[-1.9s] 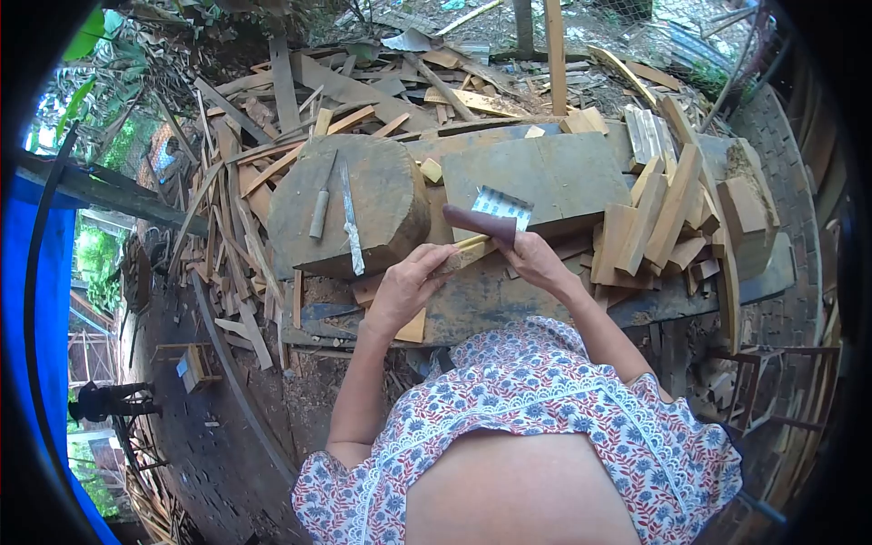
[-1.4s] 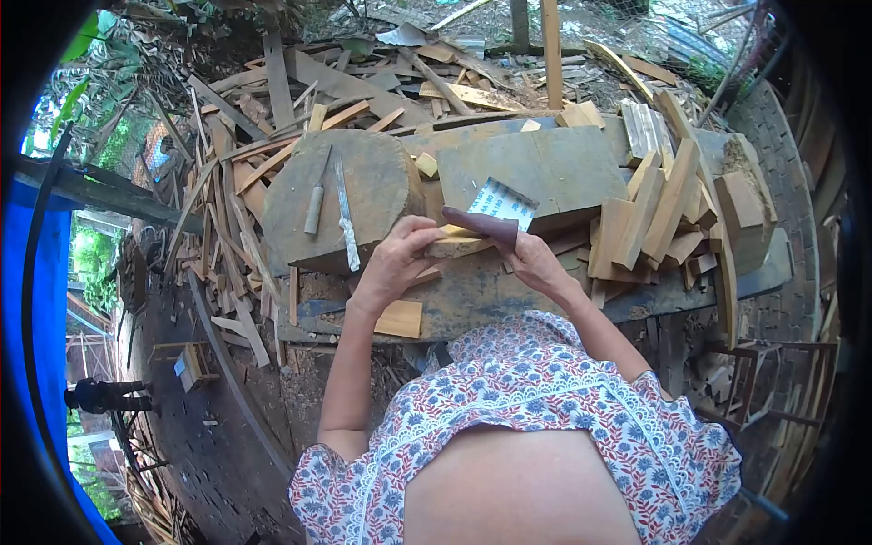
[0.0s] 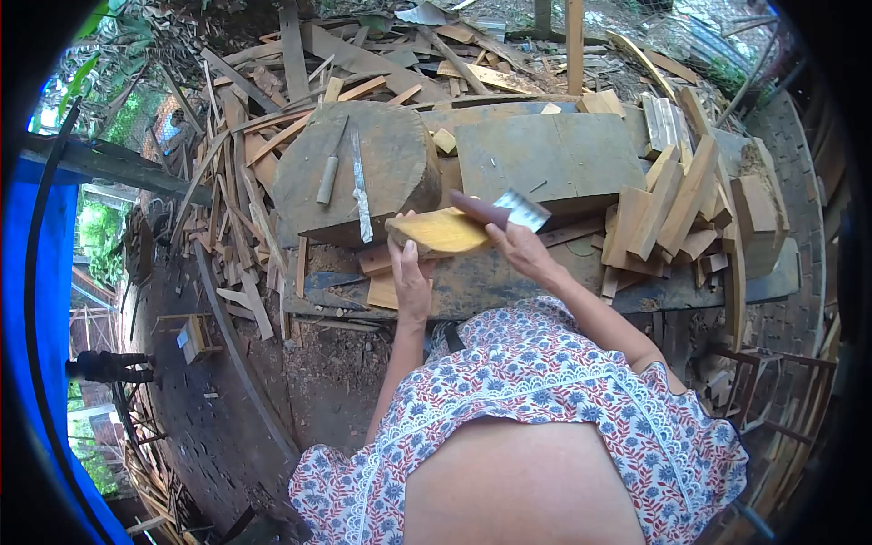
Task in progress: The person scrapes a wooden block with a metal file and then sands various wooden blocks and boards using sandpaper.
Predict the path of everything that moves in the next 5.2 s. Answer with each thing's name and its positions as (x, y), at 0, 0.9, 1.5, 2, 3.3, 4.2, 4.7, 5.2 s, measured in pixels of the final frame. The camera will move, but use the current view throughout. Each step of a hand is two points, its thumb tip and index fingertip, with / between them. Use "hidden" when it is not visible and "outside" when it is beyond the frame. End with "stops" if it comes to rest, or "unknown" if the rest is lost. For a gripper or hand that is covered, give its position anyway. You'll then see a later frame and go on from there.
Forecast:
folded maroon sandpaper sheet: (499, 211) (457, 202) (579, 255) (637, 363) (567, 292) (556, 281) (545, 286) (547, 290)
long yellow wooden board: (439, 232) (444, 251) (518, 189) (633, 186) (628, 199) stops
narrow wooden block with holes: (381, 259) (381, 259) (381, 259) (381, 259) (398, 255) (406, 256) stops
left hand: (416, 241)/(409, 216) (432, 265)/(414, 244) (451, 210)/(443, 196) (622, 209)/(615, 202) (398, 247)/(409, 257) (411, 266)/(413, 263) (399, 316)/(403, 313) (401, 290)/(406, 295)
right hand: (488, 226)/(494, 226) (456, 229)/(451, 206) (583, 262)/(587, 273) (640, 375)/(630, 390) (577, 300)/(586, 302) (563, 288)/(580, 297) (554, 290)/(569, 297) (554, 295)/(563, 294)

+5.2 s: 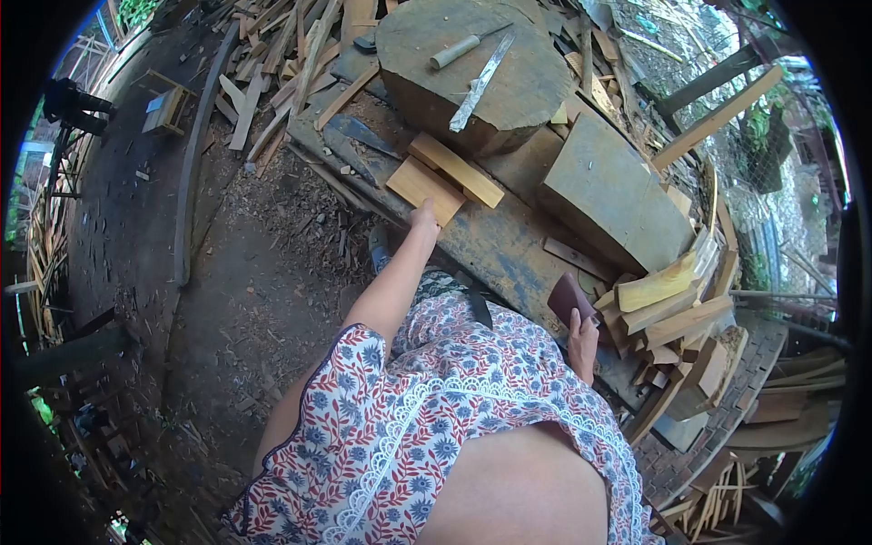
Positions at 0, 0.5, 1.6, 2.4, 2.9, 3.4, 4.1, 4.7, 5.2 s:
folded maroon sandpaper sheet: (571, 300) (571, 299) (605, 212) (568, 229) (559, 237) (577, 225) (579, 254) (587, 216) (609, 224)
short flat orange wooden board: (425, 189) (426, 187) (538, 223) (545, 222) (532, 232) (512, 248) (540, 218) (547, 226) (548, 237)
left hand: (431, 195)/(428, 202) (426, 194)/(422, 202) (524, 204)/(547, 212) (531, 200)/(562, 215) (522, 210)/(558, 215) (526, 225)/(531, 228) (523, 191)/(553, 205) (526, 189)/(561, 200) (548, 204)/(572, 221)
right hand: (578, 309)/(578, 313) (579, 309)/(580, 316) (584, 251)/(579, 217) (541, 262)/(533, 234) (536, 270)/(534, 241) (559, 260)/(549, 233) (548, 298)/(540, 272) (559, 245)/(564, 218) (582, 228)/(595, 206)

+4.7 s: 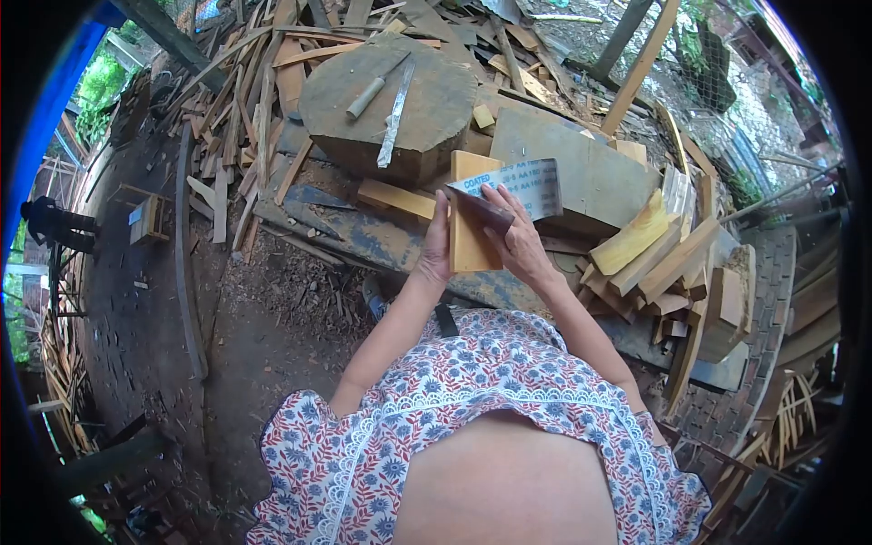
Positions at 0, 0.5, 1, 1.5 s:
folded maroon sandpaper sheet: (504, 193) (536, 193) (547, 211) (626, 374)
short flat orange wooden board: (476, 218) (482, 227) (514, 239) (637, 251)
left hand: (439, 192)/(479, 189) (465, 198)/(499, 205) (510, 202)/(533, 217) (646, 233)/(648, 245)
right hand: (489, 230)/(483, 203) (511, 208)/(516, 183) (524, 234)/(528, 205) (621, 382)/(600, 392)

